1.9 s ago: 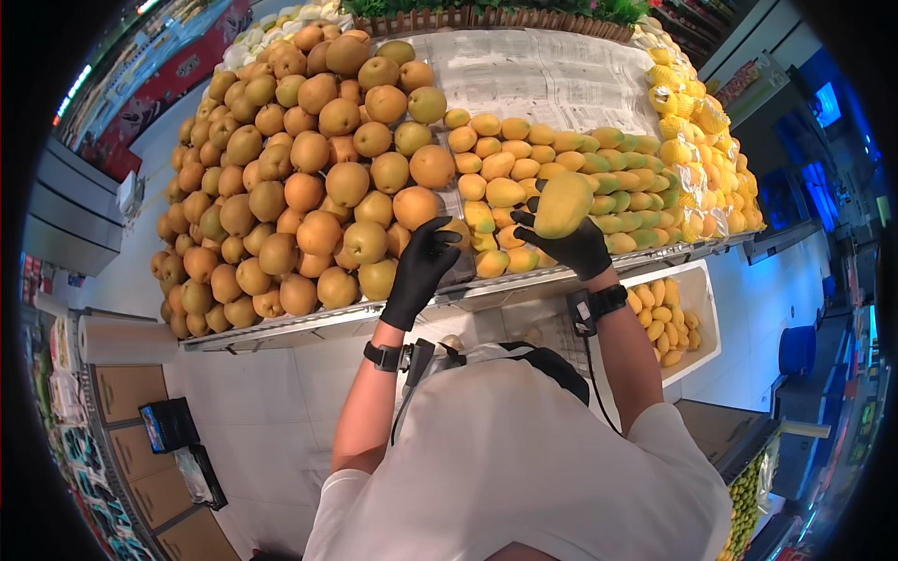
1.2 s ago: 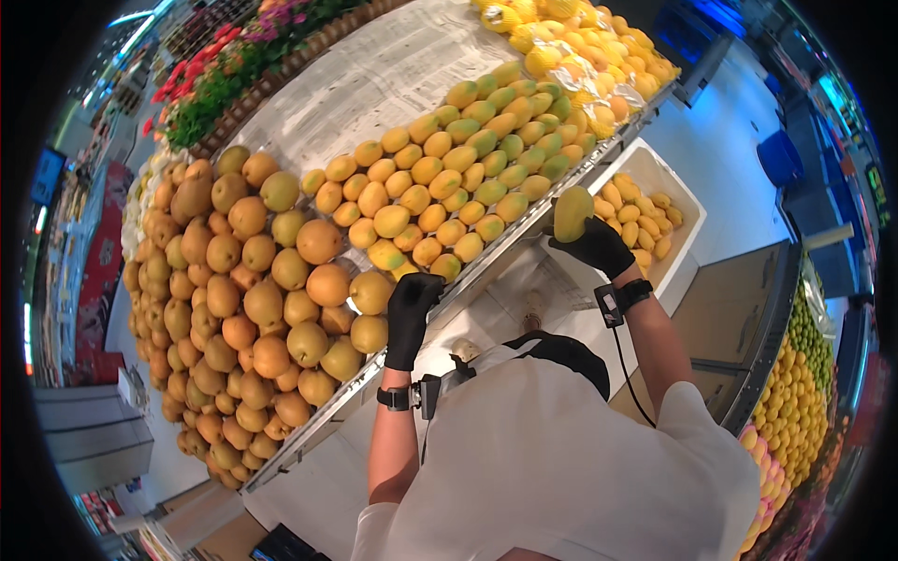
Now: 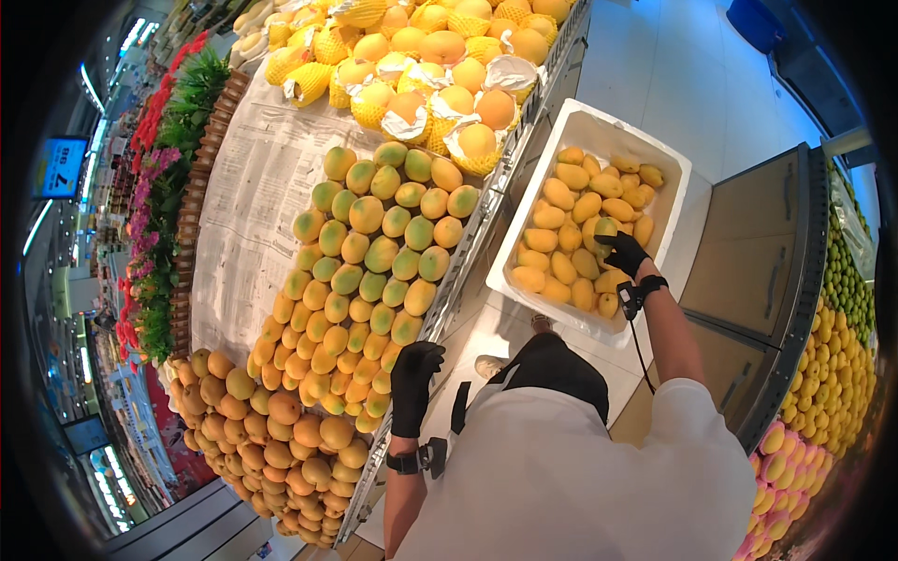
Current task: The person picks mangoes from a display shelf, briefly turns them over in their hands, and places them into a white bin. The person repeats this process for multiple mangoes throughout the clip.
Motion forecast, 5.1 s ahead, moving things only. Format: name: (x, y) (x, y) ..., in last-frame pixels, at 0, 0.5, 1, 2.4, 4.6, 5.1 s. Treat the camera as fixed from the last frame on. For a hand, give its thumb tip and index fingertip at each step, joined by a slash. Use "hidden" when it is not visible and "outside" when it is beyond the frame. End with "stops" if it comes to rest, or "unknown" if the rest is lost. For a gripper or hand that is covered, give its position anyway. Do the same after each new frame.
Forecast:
yellow-green mango: (605, 233) (599, 172) (603, 151) stops
left hand: (436, 355)/(433, 347) (459, 343)/(458, 335) (470, 340)/(470, 333) (437, 338)/(436, 335) (334, 453)/(336, 446) (338, 468)/(339, 461)
right hand: (600, 233)/(598, 228) (597, 188)/(599, 169) (606, 164)/(608, 146) (629, 183)/(632, 167) (475, 248)/(476, 227) (428, 254)/(425, 232)

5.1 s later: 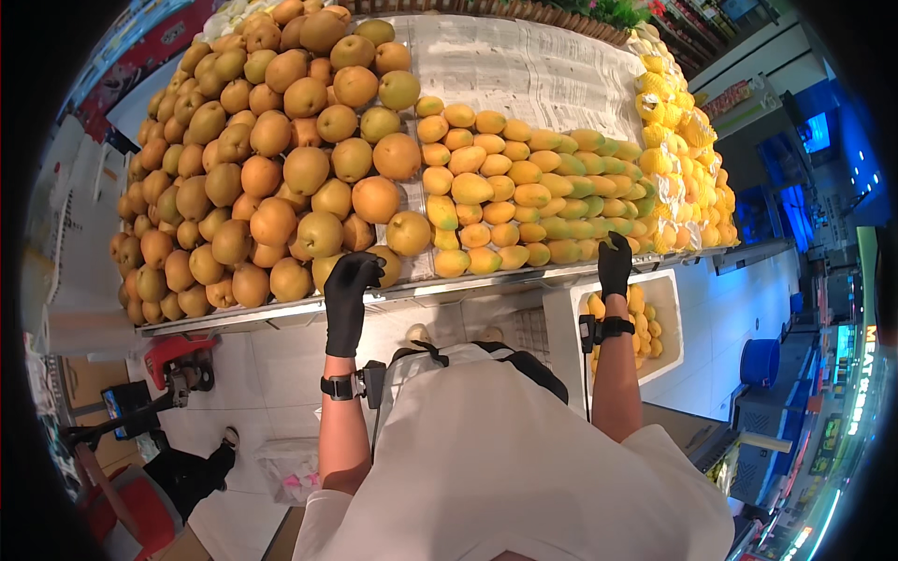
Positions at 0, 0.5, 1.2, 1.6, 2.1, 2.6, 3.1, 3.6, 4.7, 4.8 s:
long yellow mango with green tip: (627, 150) (627, 150) (627, 150) (627, 150) (615, 151) (614, 151) (614, 151) (652, 136) (610, 183) (608, 183)
left hand: (370, 261)/(374, 257) (396, 256)/(400, 253) (443, 226)/(445, 228) (465, 216)/(465, 224) (480, 221)/(477, 227) (489, 228)/(486, 230) (491, 234)/(487, 234) (489, 227)/(488, 227) (585, 168)/(577, 182) (589, 185)/(579, 186)
right hand: (601, 240)/(610, 231) (626, 235)/(633, 225) (646, 182)/(647, 175) (630, 155)/(634, 147) (614, 155)/(619, 141) (608, 156)/(611, 141) (606, 156)/(610, 142) (653, 138)/(644, 132) (608, 196)/(604, 165) (607, 197)/(605, 162)

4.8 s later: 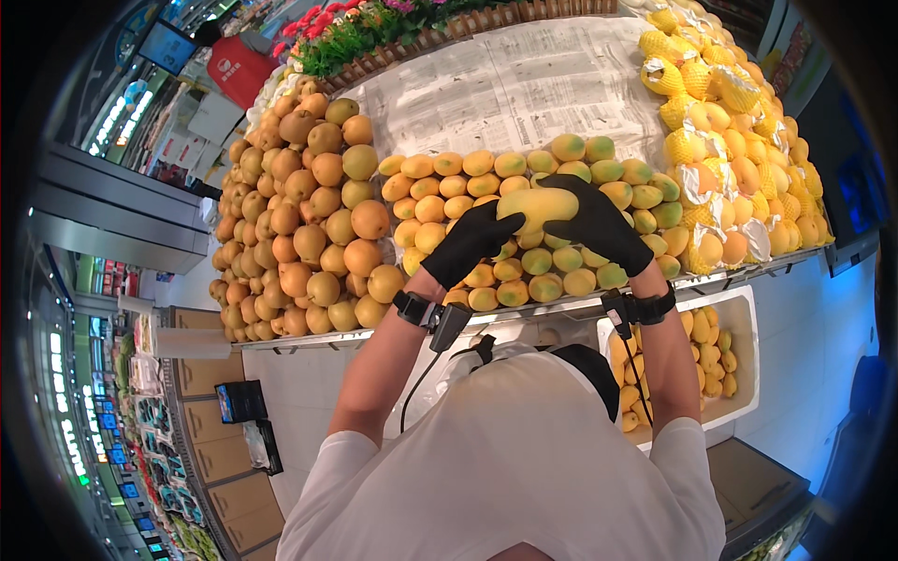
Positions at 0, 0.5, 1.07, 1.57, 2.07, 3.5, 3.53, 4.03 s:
long yellow mango with green tip: (537, 209) (540, 215) (522, 219) (448, 223) (415, 260) (631, 372) (640, 374) (694, 389)
left hand: (518, 217)/(520, 217) (540, 249)/(510, 188) (530, 250)/(508, 198) (483, 267)/(473, 233) (452, 294)/(450, 269) (478, 334)/(495, 313) (478, 332)/(495, 311) (519, 321)/(536, 312)
right hand: (548, 226)/(545, 180) (563, 238)/(552, 190) (532, 242)/(537, 184) (533, 235)/(528, 198) (459, 280)/(467, 241) (627, 370)/(631, 349) (636, 372)/(639, 352) (688, 387)/(682, 372)

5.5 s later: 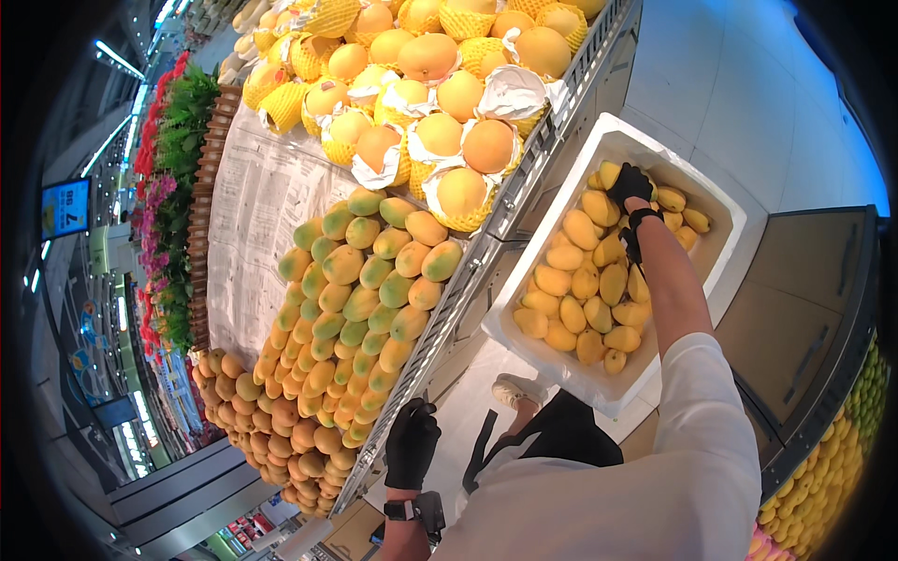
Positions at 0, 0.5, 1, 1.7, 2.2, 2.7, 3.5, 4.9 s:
left hand: (408, 413)/(418, 400) (407, 407)/(422, 396) (402, 405)/(416, 394) (327, 426)/(330, 421) (314, 463)/(315, 459) (309, 469)/(310, 469) (312, 464)/(312, 466) (311, 459)/(310, 458)
right hand: (615, 178)/(622, 168) (621, 187)/(635, 168) (642, 226)/(652, 210) (630, 304)/(633, 294) (542, 316)/(544, 303) (498, 339)/(500, 322) (475, 331)/(475, 312) (309, 230)/(296, 216)

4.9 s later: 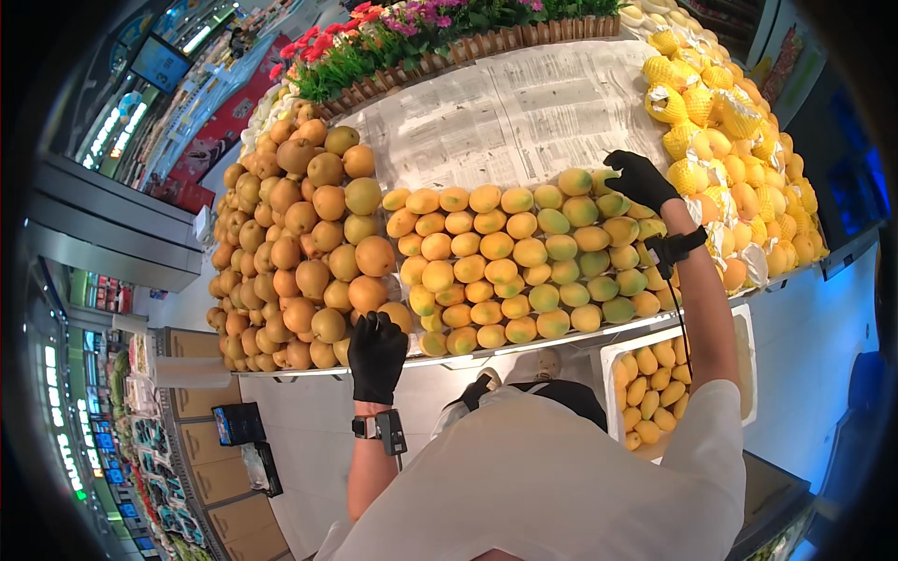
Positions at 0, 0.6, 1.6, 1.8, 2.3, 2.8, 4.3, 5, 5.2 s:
plump golden mango: (575, 181) (572, 180) (578, 169) (572, 156) (559, 219) (542, 241) (457, 286) (472, 314) (459, 329)
left hand: (382, 328)/(383, 326) (373, 321)/(380, 322) (369, 329)/(376, 330) (370, 321)/(376, 323) (458, 273)/(471, 258) (522, 250)/(532, 243) (469, 302)/(457, 266) (448, 350)/(436, 304) (448, 360)/(436, 315)
right hand: (609, 181)/(608, 161) (571, 192)/(569, 159) (575, 168)/(575, 157) (584, 145)/(580, 147) (582, 207)/(561, 198) (537, 262)/(558, 211) (456, 313)/(474, 254) (480, 323)/(490, 289) (473, 334)/(482, 302)

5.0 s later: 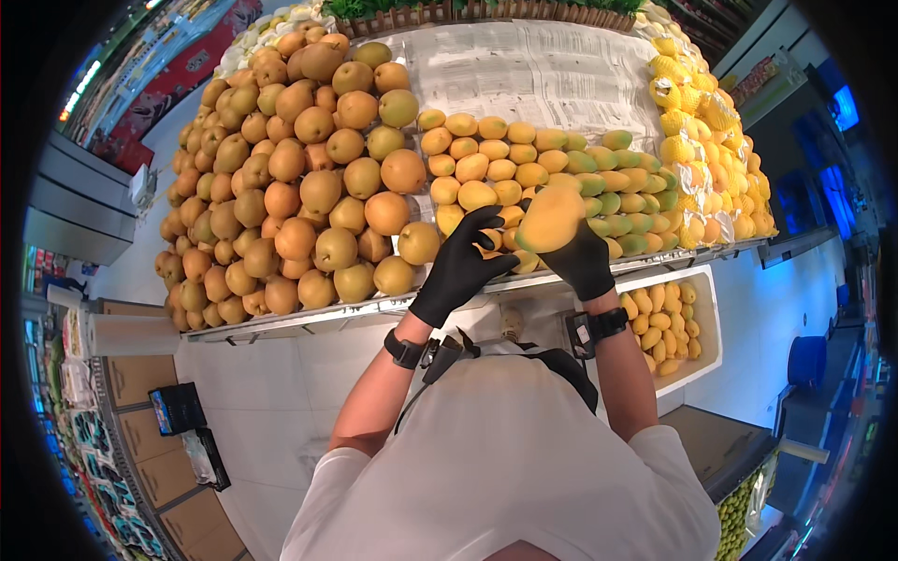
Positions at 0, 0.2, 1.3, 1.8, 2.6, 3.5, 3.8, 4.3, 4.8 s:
plump golden mango: (551, 217) (542, 229) (528, 255) (559, 251) (675, 317) (650, 361) (662, 355) (678, 315) (663, 292)
left hand: (511, 260)/(500, 212) (511, 271)/(499, 223) (517, 284)/(513, 242) (547, 269)/(557, 257) (580, 265)/(582, 255) (560, 286)/(572, 268) (564, 292)/(579, 277) (572, 292)/(571, 285) (560, 294)/(558, 291)
right hand: (537, 236)/(548, 205) (534, 246)/(539, 215) (541, 273)/(542, 243) (586, 273)/(586, 247) (644, 330)/(665, 307) (660, 359)/(652, 355) (674, 354)/(670, 352) (669, 313)/(679, 311) (656, 295)/(667, 291)

